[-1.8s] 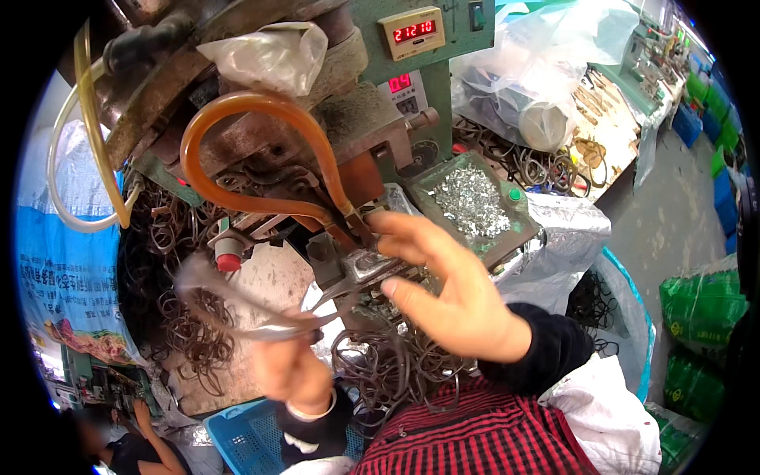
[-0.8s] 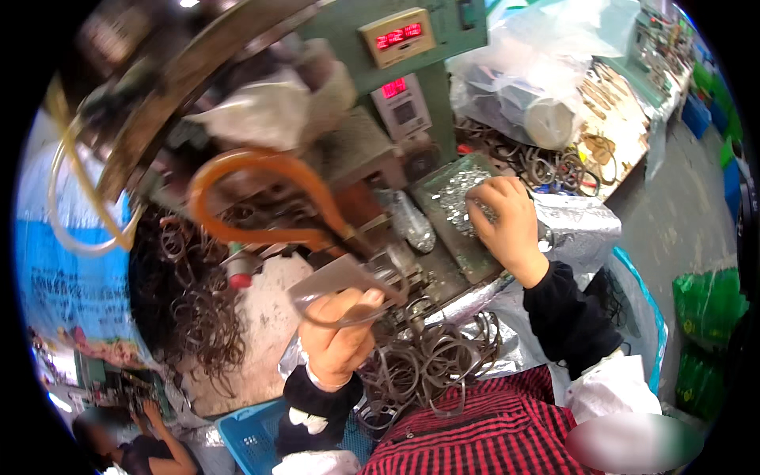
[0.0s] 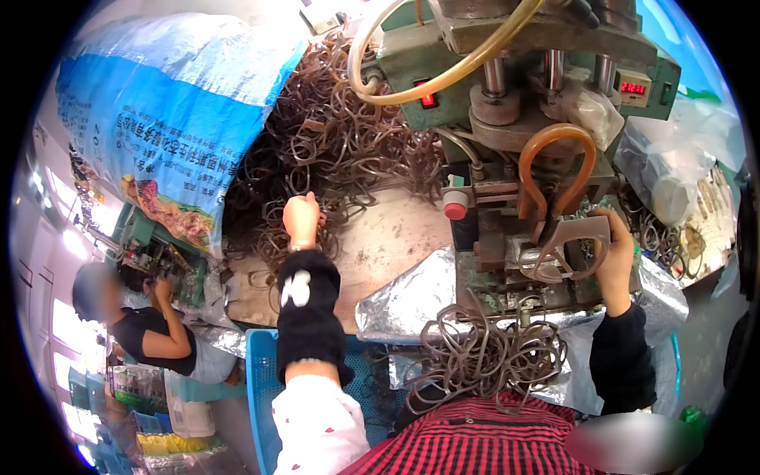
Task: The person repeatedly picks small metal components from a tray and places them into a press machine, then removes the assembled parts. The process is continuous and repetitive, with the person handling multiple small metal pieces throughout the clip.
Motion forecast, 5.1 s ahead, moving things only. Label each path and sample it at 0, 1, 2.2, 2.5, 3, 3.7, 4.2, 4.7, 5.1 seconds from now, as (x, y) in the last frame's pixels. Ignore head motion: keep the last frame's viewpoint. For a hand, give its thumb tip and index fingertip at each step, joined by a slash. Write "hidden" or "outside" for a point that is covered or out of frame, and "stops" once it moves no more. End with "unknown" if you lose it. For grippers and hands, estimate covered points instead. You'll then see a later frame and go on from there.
brown eyeglass frame: (311, 204) (408, 226) (545, 244) (539, 247) (543, 249) (544, 256) (544, 256) hidden hidden
brown eyeglass frame: hidden hidden (436, 244) (436, 244) (436, 244) (376, 260) (402, 237) (364, 216) (517, 245)
left hand: (313, 192)/(319, 207) (371, 225)/(361, 208) (505, 275)/(532, 268) (498, 278)/(531, 266) (492, 282)/(511, 273) (371, 263)/(375, 253) (392, 255)/(390, 238) (406, 249)/(401, 223) (500, 272)/(524, 272)
right hand: (595, 225)/(596, 217) (544, 249)/(554, 214) (607, 250)/(612, 248) (620, 230)/(621, 225) (577, 221)/(578, 216) (633, 283)/(635, 277) (548, 242)/(555, 222) (545, 265)/(559, 219) (610, 236)/(618, 208)

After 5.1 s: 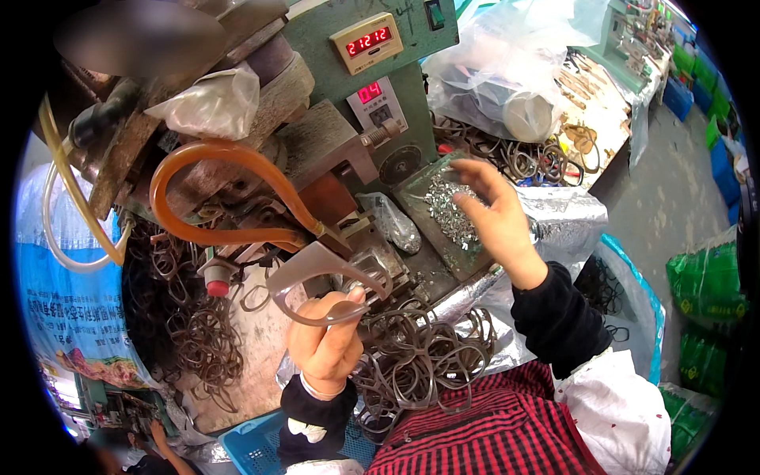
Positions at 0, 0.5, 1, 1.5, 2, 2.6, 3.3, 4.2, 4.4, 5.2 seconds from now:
brown eyeglass frame: (329, 284) (332, 292) (360, 291) (360, 291) (360, 291) hidden hidden hidden hidden hidden
brown eyeglass frame: (258, 294) (258, 294) (258, 294) (283, 293) (265, 304) (317, 285) (331, 294) (396, 263) stops
brown eyeglass frame: hidden hidden hidden hidden hidden hidden hidden (228, 290) (234, 292) (174, 283)
left hand: (342, 308)/(355, 303) (350, 306)/(364, 294) (227, 363)/(212, 350) (273, 297)/(264, 288) (269, 325)/(262, 312) (340, 313)/(341, 302) (349, 311)/(357, 306) (216, 298)/(217, 299) (237, 311)/(235, 305) (204, 312)/(179, 290)
right hand: (458, 199)/(456, 166) (475, 205)/(474, 191) (448, 260)/(450, 254) (518, 239)/(519, 233) (375, 251)/(373, 222) (420, 241)/(408, 216) (457, 216)/(459, 205) (462, 198)/(461, 189) (532, 222)/(529, 213) (357, 260)/(355, 221)

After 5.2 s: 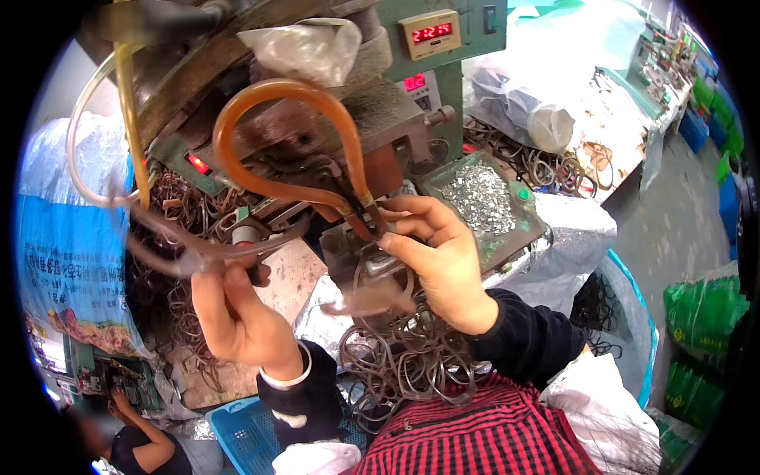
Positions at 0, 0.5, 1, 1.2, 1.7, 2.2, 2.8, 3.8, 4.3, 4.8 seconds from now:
brown eyeglass frame: (196, 243) (357, 252) (360, 261) (375, 264) (375, 264) (375, 264) (375, 264) hidden hidden hidden
brown eyeglass frame: hidden hidden hidden hidden hidden (221, 322) (222, 293) (223, 372) (229, 368) (344, 250)
bunch of brown eyeglass frames: (407, 360) (407, 360) (407, 360) (407, 360) (407, 360) (407, 360) (407, 360) (425, 315) (577, 335) hidden
left hand: (222, 277)/(198, 252) (368, 284)/(385, 272) (366, 293)/(381, 296) (347, 324)/(353, 305) (257, 315)/(250, 326) (242, 320)/(230, 325) (230, 301)/(224, 295) (225, 383)/(216, 369) (232, 384)/(221, 369) (363, 296)/(370, 279)
right hand: (386, 241)/(387, 204) (479, 214)/(480, 201) (481, 186)/(486, 180) (502, 190)/(502, 186) (477, 205)/(477, 195) (436, 231)/(427, 219) (403, 258)/(399, 214) (367, 386)/(370, 378) (587, 357)/(589, 347) (502, 236)/(508, 221)

